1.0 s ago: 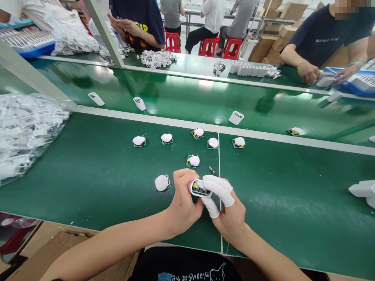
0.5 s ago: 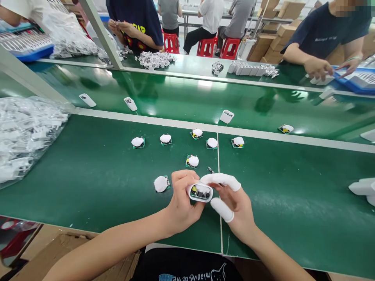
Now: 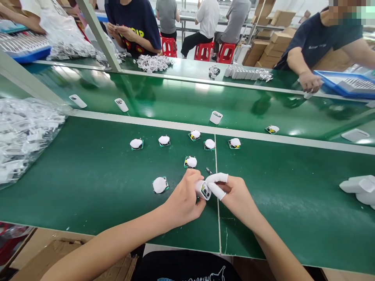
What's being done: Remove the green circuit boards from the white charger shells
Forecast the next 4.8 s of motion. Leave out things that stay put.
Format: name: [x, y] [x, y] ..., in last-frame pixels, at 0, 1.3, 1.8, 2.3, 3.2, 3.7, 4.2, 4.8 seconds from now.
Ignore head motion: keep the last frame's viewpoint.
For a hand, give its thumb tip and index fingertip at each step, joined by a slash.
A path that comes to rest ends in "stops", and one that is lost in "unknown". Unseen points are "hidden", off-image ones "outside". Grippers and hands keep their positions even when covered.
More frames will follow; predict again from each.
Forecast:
white charger shell with circuit board inside: [203, 190] [228, 109] [166, 108] stops
empty white charger shell: [350, 186] [350, 186] [350, 186] [298, 165] [208, 179] [213, 180] [210, 182] [198, 189]
green circuit board with white pad: [272, 130] [272, 130] [272, 130] [272, 130] [225, 119] hidden hidden hidden
left hand: [197, 192]/[206, 180] [199, 183]/[202, 190] unknown
right hand: [209, 185]/[202, 185] [216, 114]/[220, 110] [290, 152]/[293, 149] [289, 170]/[286, 174] [222, 123]/[221, 123] unknown

